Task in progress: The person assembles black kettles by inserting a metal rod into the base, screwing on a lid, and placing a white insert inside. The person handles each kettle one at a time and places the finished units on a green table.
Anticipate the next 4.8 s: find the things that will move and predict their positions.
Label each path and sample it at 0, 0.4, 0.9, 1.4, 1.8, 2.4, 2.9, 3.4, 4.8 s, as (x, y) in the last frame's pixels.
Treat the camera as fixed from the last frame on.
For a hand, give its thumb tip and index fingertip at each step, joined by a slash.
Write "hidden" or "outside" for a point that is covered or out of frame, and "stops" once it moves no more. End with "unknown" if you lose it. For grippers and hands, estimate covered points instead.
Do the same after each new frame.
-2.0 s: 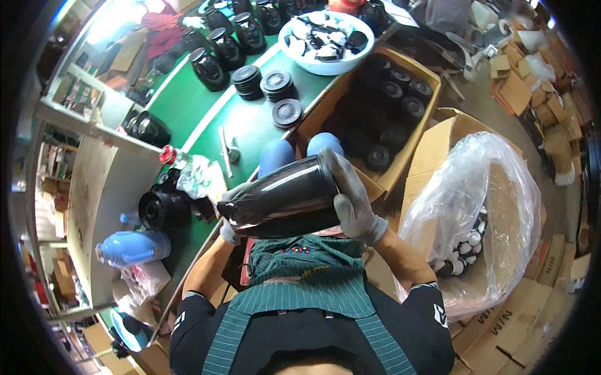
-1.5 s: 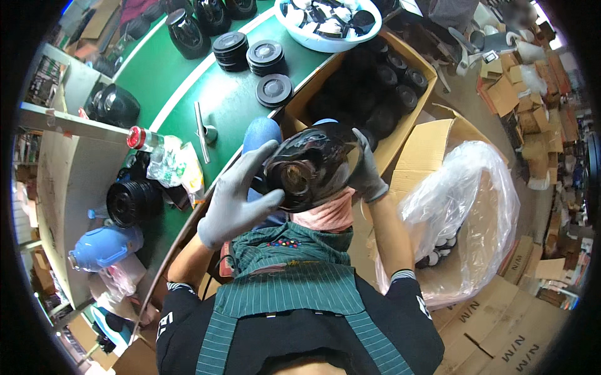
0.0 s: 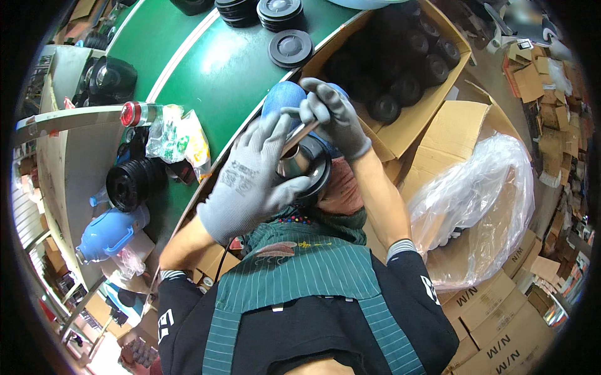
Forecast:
black kettle: (305, 171) (307, 169) (289, 183) (289, 183) (279, 170) (305, 185) (312, 132) (283, 119) (284, 169)
metal T-handle wrench: (297, 141) (296, 148) (287, 161) (303, 182) (258, 118) (228, 75) (227, 82) stops
left hand: (304, 180)/(288, 113) (323, 185)/(281, 115) (302, 106)/(321, 96) (398, 146)/(395, 174) (343, 141)/(344, 134) (225, 87)/(219, 96) (263, 195)/(242, 136) (246, 150)/(230, 150) (262, 182)/(252, 176)
right hand: (322, 86)/(295, 83) (309, 96)/(284, 97) (326, 240)/(341, 230) (265, 243)/(255, 231) (281, 239)/(260, 224) (310, 209)/(321, 155) (380, 118)/(336, 106) (323, 109)/(285, 120) (306, 134)/(289, 124)

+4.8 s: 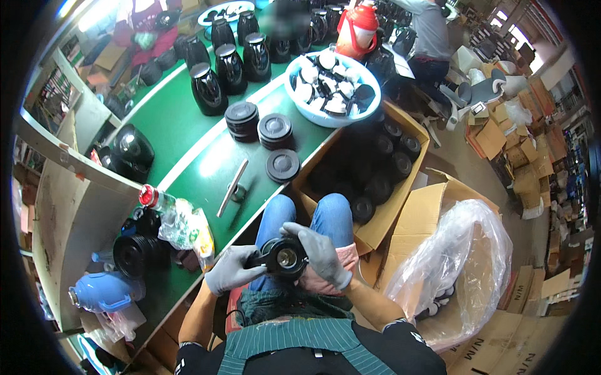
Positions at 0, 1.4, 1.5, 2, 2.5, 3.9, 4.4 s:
black kettle: (284, 260) (278, 258) (276, 256) (273, 257) (276, 243) (275, 223) (273, 211)
left hand: (266, 270)/(257, 265) (247, 248)/(252, 237) (249, 249)/(254, 234) (270, 244)/(270, 229) (268, 266)/(252, 241) (278, 264)/(265, 244) (272, 242)/(256, 231)
right hand: (301, 234)/(287, 226) (296, 222)/(284, 214) (295, 222)/(285, 213) (292, 225)/(281, 215) (294, 208)/(284, 204) (286, 226)/(276, 211) (341, 113)/(339, 96)

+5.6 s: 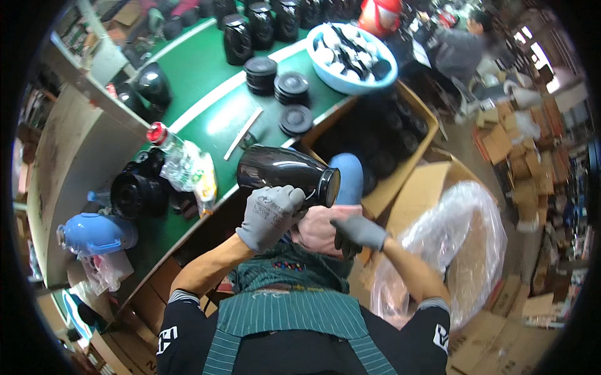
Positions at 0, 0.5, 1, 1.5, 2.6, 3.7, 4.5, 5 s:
black kettle: (285, 174) (251, 175) (217, 121) (209, 61) (214, 57) stops
black kettle: (153, 86) (153, 86) (153, 86) (153, 86) (234, 125) (245, 199) (243, 193) (260, 203)
round black base cap: (296, 120) (296, 120) (296, 120) (296, 120) (296, 120) (296, 120) (276, 143) (289, 185)
black and white kettle lid: (330, 187) (297, 193) (232, 93) (201, 43) (201, 31) (201, 31) hidden hidden
left hand: (306, 212)/(293, 205) (273, 205)/(269, 197) (226, 120)/(213, 114) (210, 58)/(212, 58) (203, 136)/(210, 126) (218, 189)/(224, 178) (241, 187)/(248, 174) (246, 197)/(263, 185)
right hand: (335, 220)/(336, 213) (297, 182)/(296, 192) (316, 157)/(295, 185) (335, 164)/(310, 183) (267, 137)/(252, 106) (296, 147)/(294, 143) (284, 160)/(282, 121) (294, 222)/(292, 159)

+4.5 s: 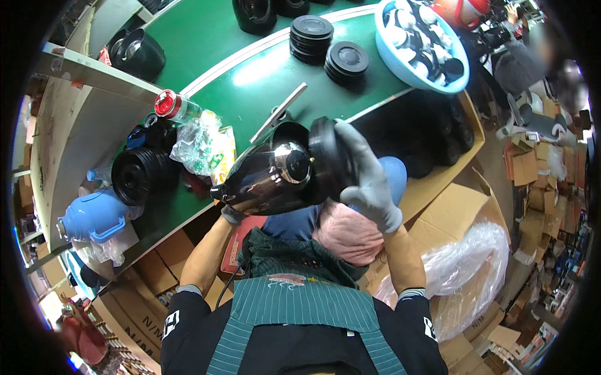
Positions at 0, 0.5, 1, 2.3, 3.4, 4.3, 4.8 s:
black kettle: (268, 176) (289, 209) (290, 198) (291, 207) (363, 203) (366, 234) (364, 231)
round black base cap: (330, 159) (335, 220) (356, 223) (359, 243) hidden hidden hidden
left hand: (268, 175)/(278, 159) (275, 203)/(297, 185) (252, 182)/(259, 173) (256, 194)/(262, 183) (329, 247)/(350, 232) (361, 319)/(360, 258) (296, 171)/(291, 146)
right hand: (337, 193)/(339, 124) (330, 261)/(345, 186) (357, 249)/(379, 176) (357, 278)/(374, 208) (356, 210)/(379, 187) (377, 226)/(367, 197) (401, 228)/(393, 183)

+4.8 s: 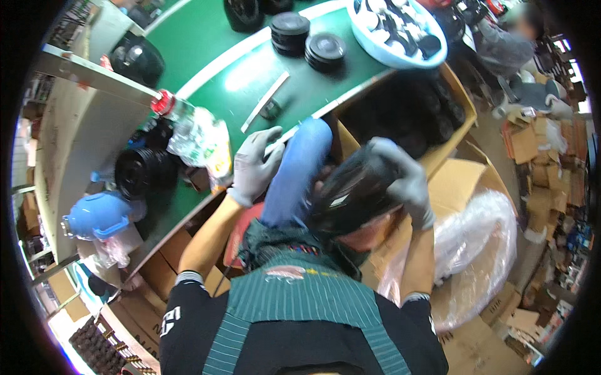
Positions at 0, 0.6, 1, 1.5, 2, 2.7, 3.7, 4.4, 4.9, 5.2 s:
black kettle: (350, 192) (325, 200) (338, 208) (340, 212) (321, 217) (325, 215) (319, 226) (319, 226) (318, 214) (319, 218)
metal T-handle wrench: (267, 103) (326, 168) (343, 184) (344, 194) (331, 194) (325, 213) (320, 209) (329, 216) (307, 142) (258, 97)
round black base cap: hidden (327, 192) (340, 206) (342, 210) (321, 217) (325, 210) (320, 216) (319, 222) (322, 206) (322, 214)
left hand: (284, 151)/(277, 129) (301, 182)/(312, 153) (330, 212)/(321, 174) (338, 222)/(327, 177) (350, 145)/(351, 173) (315, 155)/(317, 143) (326, 225)/(305, 214) (326, 204)/(316, 184) (296, 147)/(289, 117) (264, 109)/(251, 96)
right hand: (389, 187)/(376, 148) (394, 161)/(365, 137) (353, 146)/(336, 131) (353, 156)/(337, 147) (336, 268)/(356, 260) (375, 133)/(326, 124) (346, 171)/(351, 191) (373, 242)/(363, 262) (340, 225)/(356, 178) (313, 251)/(335, 205)

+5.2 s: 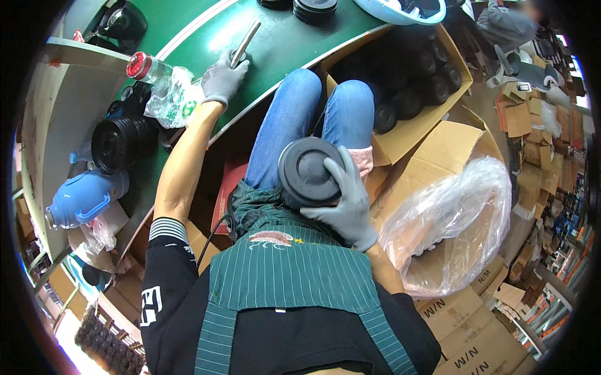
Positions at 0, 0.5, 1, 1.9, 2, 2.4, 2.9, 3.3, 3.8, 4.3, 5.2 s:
black kettle: (310, 174) (312, 135) (282, 104) (301, 116) (302, 119) (306, 129) (310, 128) (311, 131) (316, 148) (237, 7) outside
black and white kettle lid: hidden hidden (396, 1) (341, 91) (341, 101) (354, 133) (359, 132) (365, 140) (367, 175) outside outside
black kettle: (122, 26) (122, 26) (122, 26) (122, 26) (122, 26) (122, 26) (122, 26) (122, 26) (122, 26) (122, 26) (125, 10)
left hand: (248, 61)/(233, 50) (261, 165)/(265, 124) (266, 113)/(252, 121) (295, 144)/(278, 138) (297, 151)/(283, 143) (299, 163)/(284, 151) (314, 162)/(301, 152) (326, 171)/(312, 165) (333, 188)/(325, 190) outside (135, 11)/(130, 5)
right hand: (304, 212)/(328, 159) (370, 135)/(348, 120) outside/(387, 2) (349, 120)/(359, 93) (350, 133)/(361, 108) (354, 157)/(367, 128) (371, 151)/(376, 132) (371, 155)/(379, 122) (370, 163)/(362, 171) (362, 133)/(337, 148) (356, 135)/(332, 153)

